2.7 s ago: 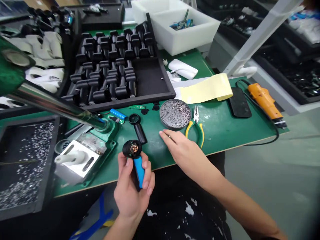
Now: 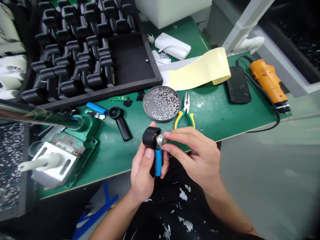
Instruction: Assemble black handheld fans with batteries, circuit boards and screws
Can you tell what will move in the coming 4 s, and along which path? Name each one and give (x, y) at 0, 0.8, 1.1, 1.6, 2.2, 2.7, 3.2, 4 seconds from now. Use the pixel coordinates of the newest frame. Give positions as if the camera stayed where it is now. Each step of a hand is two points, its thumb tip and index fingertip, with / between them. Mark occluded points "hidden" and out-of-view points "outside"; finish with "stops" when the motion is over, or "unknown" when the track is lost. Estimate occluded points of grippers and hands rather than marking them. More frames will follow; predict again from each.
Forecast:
black handheld fan with blue battery: (155, 148) (159, 143) (161, 142) (150, 139) (153, 132) (159, 142) (166, 138) (183, 126)
small clear fan rotor: (161, 140) (168, 141) (169, 138) (151, 129) (148, 119) (153, 134) (159, 130) hidden
left hand: (148, 147)/(149, 124) (158, 153)/(149, 126) (159, 152)/(152, 126) (145, 138)/(151, 119) (158, 139)/(148, 118) (151, 149)/(159, 156) (166, 149)/(169, 148) (165, 146)/(171, 146)
right hand: (166, 146)/(164, 135) (169, 147)/(172, 133) (168, 147)/(172, 131) (165, 142)/(163, 128) (155, 146)/(159, 135) (165, 154)/(171, 138) (175, 149)/(180, 135) (187, 138)/(188, 127)

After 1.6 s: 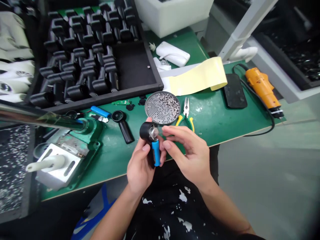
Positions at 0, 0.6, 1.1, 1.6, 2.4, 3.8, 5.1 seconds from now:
black handheld fan with blue battery: (152, 142) (155, 135) (161, 145) (167, 141) (183, 130) (228, 97) (102, 168)
small clear fan rotor: (154, 133) (151, 123) (155, 137) (160, 134) hidden hidden (87, 159)
left hand: (148, 141)/(153, 123) (160, 142)/(151, 122) (153, 152)/(161, 158) (167, 152)/(169, 151) (166, 149)/(172, 149) (165, 150)/(172, 151) (109, 181)/(121, 150)
right hand: (166, 145)/(165, 132) (157, 149)/(160, 138) (167, 156)/(172, 141) (176, 152)/(180, 139) (187, 141)/(188, 131) (223, 107)/(207, 110) (121, 180)/(119, 157)

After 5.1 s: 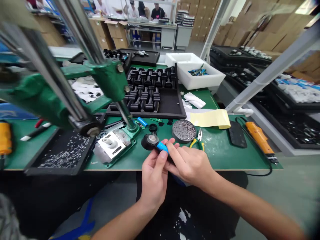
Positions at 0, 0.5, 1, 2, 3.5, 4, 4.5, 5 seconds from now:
black handheld fan with blue battery: (158, 146) (147, 159) (162, 199) (11, 199) (49, 175) (48, 176) stops
black and white screwdriver: (36, 132) (36, 132) (36, 132) (36, 132) (62, 138) (61, 139) (60, 140) (58, 140)
left hand: (165, 150)/(167, 141) (157, 162)/(151, 154) (162, 201)/(157, 181) outside/(25, 187) (52, 180)/(45, 169) (51, 180)/(46, 170) (50, 180)/(46, 170) (48, 180)/(45, 170)
right hand: (164, 157)/(167, 143) (164, 179)/(158, 154) (164, 191)/(154, 177) (16, 145)/(16, 140) (38, 150)/(49, 151) (37, 152)/(49, 152) (36, 152)/(48, 153) (32, 152)/(45, 152)

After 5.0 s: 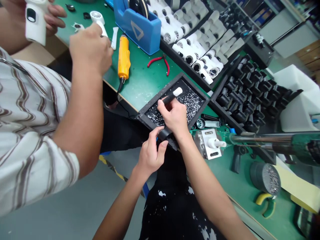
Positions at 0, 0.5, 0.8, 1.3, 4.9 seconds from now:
black handheld fan with blue battery: (163, 135) (159, 137) (169, 165) (183, 225) outside
black and white screwdriver: (170, 98) (189, 98) (218, 127) (283, 226) hidden
left hand: (165, 141)/(163, 127) (158, 134)/(161, 129) (164, 155)/(170, 148) outside/(180, 193) outside
right hand: (159, 100)/(160, 105) (184, 93)/(176, 100) (251, 127)/(234, 108) unknown

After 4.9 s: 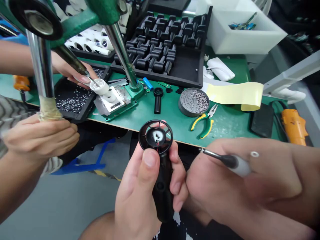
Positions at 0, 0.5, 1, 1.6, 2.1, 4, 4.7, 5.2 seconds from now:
black handheld fan with blue battery: (160, 163) (159, 165) (160, 152) (158, 149) (156, 146) (159, 102) (164, 97) (154, 93)
black and white screwdriver: hidden hidden (218, 153) (217, 155) (215, 161) (249, 104) (223, 110) (225, 108)
left hand: (154, 144)/(166, 136) (159, 147)/(170, 144) (159, 158)/(157, 129) (151, 154)/(153, 127) (155, 155)/(150, 123) (167, 99)/(163, 102) (164, 100)/(170, 101) (155, 98)/(162, 98)

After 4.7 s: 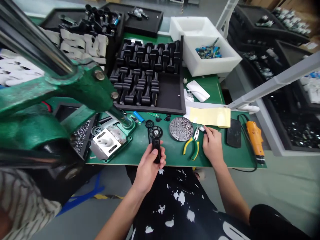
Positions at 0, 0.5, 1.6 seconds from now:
black handheld fan with blue battery: (156, 142) (148, 141) (140, 143)
left hand: (157, 148)/(161, 143) (149, 147)/(154, 142) (145, 150)/(147, 144)

